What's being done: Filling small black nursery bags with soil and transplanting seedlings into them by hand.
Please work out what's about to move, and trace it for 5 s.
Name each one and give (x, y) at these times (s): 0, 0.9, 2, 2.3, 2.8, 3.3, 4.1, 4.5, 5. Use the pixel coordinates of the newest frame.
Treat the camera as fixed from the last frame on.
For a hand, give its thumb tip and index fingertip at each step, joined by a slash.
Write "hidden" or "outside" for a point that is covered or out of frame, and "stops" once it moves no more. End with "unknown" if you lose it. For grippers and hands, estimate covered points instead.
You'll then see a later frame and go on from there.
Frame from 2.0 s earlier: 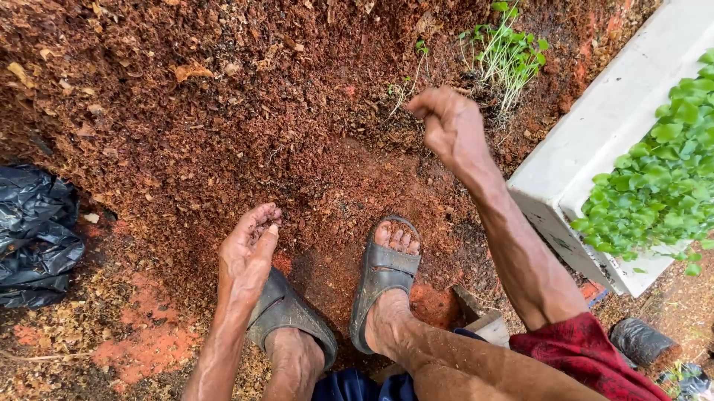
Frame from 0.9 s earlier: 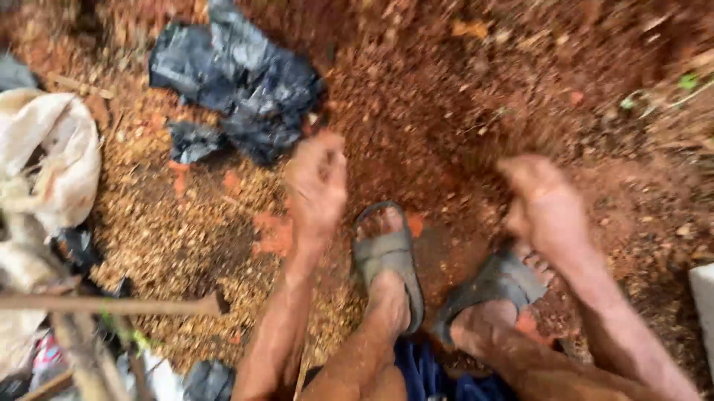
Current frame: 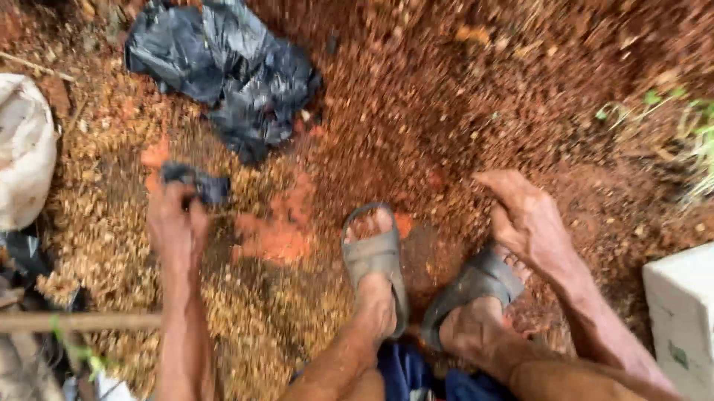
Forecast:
small black nursery bag: (196, 184) (534, 187) (493, 204) (488, 194) (470, 189) (398, 166) (460, 169) (457, 174) (465, 167)
left hand: (195, 204)/(198, 201) (487, 195)/(474, 186) (464, 197)/(479, 177) (452, 190)/(464, 181) (449, 177)/(453, 176) (366, 164)/(391, 159) (439, 191)/(452, 153) (435, 193)/(449, 158) (440, 168)/(457, 149)
right hand: (506, 211)/(476, 182) (556, 214)/(544, 224) (520, 203)/(510, 215) (488, 232)/(472, 208) (492, 235)/(475, 222) (515, 134)/(484, 159) (520, 159)/(493, 135) (474, 218)/(446, 183) (492, 60)/outside

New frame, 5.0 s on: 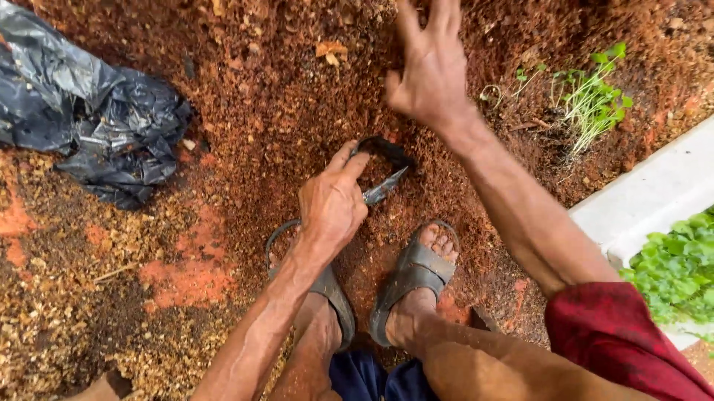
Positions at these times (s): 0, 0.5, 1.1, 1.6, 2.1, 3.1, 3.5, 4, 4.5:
small black nursery bag: (382, 169) (374, 186) (374, 176) (257, 159) (308, 181) (350, 176) (369, 171) stops
left hand: (355, 176)/(367, 154) (352, 188)/(366, 157) (345, 189)/(359, 150) (218, 200)/(233, 139) (274, 219)/(292, 163) (325, 191)/(345, 153) (374, 248)/(401, 233) (357, 257)/(369, 251) (355, 184)/(355, 175)
right hand: (383, 61)/outside (416, 167)/(384, 145) (392, 203)/(369, 176) (386, 196)/(372, 167) unknown

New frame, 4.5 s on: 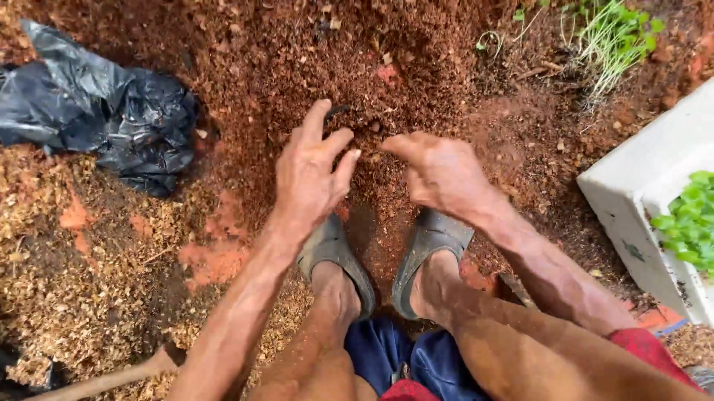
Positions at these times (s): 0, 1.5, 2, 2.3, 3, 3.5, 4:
small green seedling: (523, 20) (523, 20) (523, 20) (543, 7) (422, 92) (405, 118) (396, 132)
left hand: (350, 149)/(349, 141) (344, 142)/(334, 100) (346, 131)/(337, 95) (346, 132)/(337, 95) (418, 134)/(420, 111) (417, 134)/(420, 126) (406, 140)/(408, 136)
right hand: (415, 157)/(385, 148) (488, 115)/(464, 109) (525, 35)/(534, 39) (547, 42)/(544, 39) (448, 129)/(441, 132) (436, 142)/(425, 142) (512, 66)/(512, 52)

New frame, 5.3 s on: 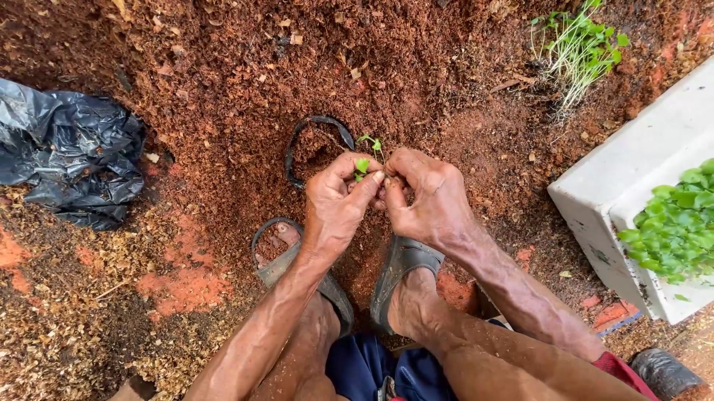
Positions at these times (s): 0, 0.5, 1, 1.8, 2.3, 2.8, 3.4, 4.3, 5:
small green seedling: (363, 168) (368, 172) (368, 215) (345, 217) (337, 208) (286, 184) (302, 157) (281, 149) (281, 149)
small curled green seedling: (374, 146) (379, 163) (383, 231) (356, 250) (332, 227) (258, 187) (286, 163) (259, 183) (259, 183)
left hand: (377, 174)/(382, 170) (380, 188)/(370, 146) (387, 207)/(396, 198) (373, 199)/(378, 189) (358, 199)/(371, 196) (292, 190)/(308, 185) (299, 163)/(311, 155) (263, 194)/(252, 164) (300, 183)/(309, 199)
right hand: (398, 184)/(385, 180) (414, 182)/(403, 184) (420, 212)/(409, 206) (401, 229)/(388, 220) (402, 200)/(396, 200) (401, 35)/outside (380, 145)/(353, 120) unknown

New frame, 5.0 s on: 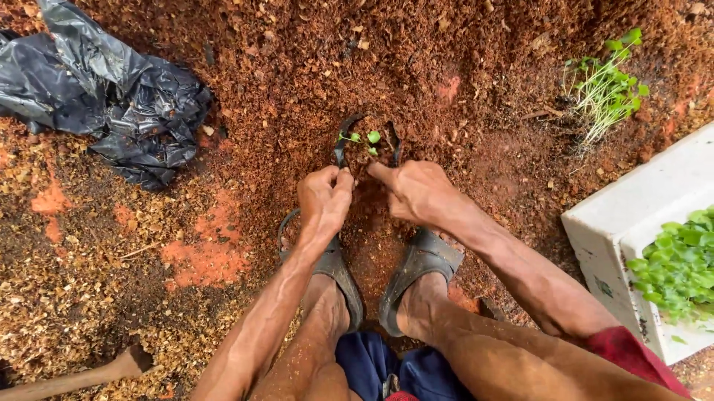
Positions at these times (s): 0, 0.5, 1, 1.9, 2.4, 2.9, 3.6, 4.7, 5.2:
small black nursery bag: (368, 145) (366, 145) (366, 148) (362, 142) (362, 142) (362, 142) (362, 142) (372, 162) (368, 156)
left hand: (339, 177)/(346, 194) (352, 180)/(332, 137) (343, 176)/(339, 130) (385, 176)/(396, 143) (368, 200)/(393, 170) (364, 198)/(386, 168) (356, 194)/(383, 172) (353, 178)/(345, 141) (372, 169)/(341, 129)
right hand: (407, 201)/(381, 181) (431, 168)/(418, 146) (418, 167)/(390, 145) (435, 145)/(424, 128) (419, 167)/(390, 140) (499, 58)/outside (413, 155)/(388, 140) (410, 174)/(404, 148) (443, 183)/(436, 151)

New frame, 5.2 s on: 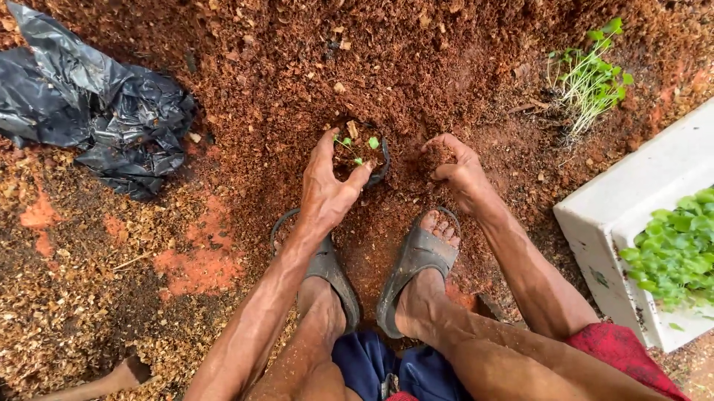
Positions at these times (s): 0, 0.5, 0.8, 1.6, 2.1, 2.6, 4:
small black nursery bag: (360, 156) (367, 152) (361, 145) (356, 148) (354, 150) (352, 149) (354, 143)
left hand: (366, 169)/(334, 130) (359, 164)/(335, 128) (354, 165)/(333, 128) (342, 172)/(325, 136) (333, 180)/(325, 141) (326, 170)/(323, 121) (340, 179)/(317, 137)
right hand: (438, 181)/(430, 149) (417, 177)/(409, 147) (402, 198)/(382, 161) (410, 203)/(399, 187) (409, 185)/(379, 168) (404, 199)/(393, 174) (388, 82)/(371, 58)

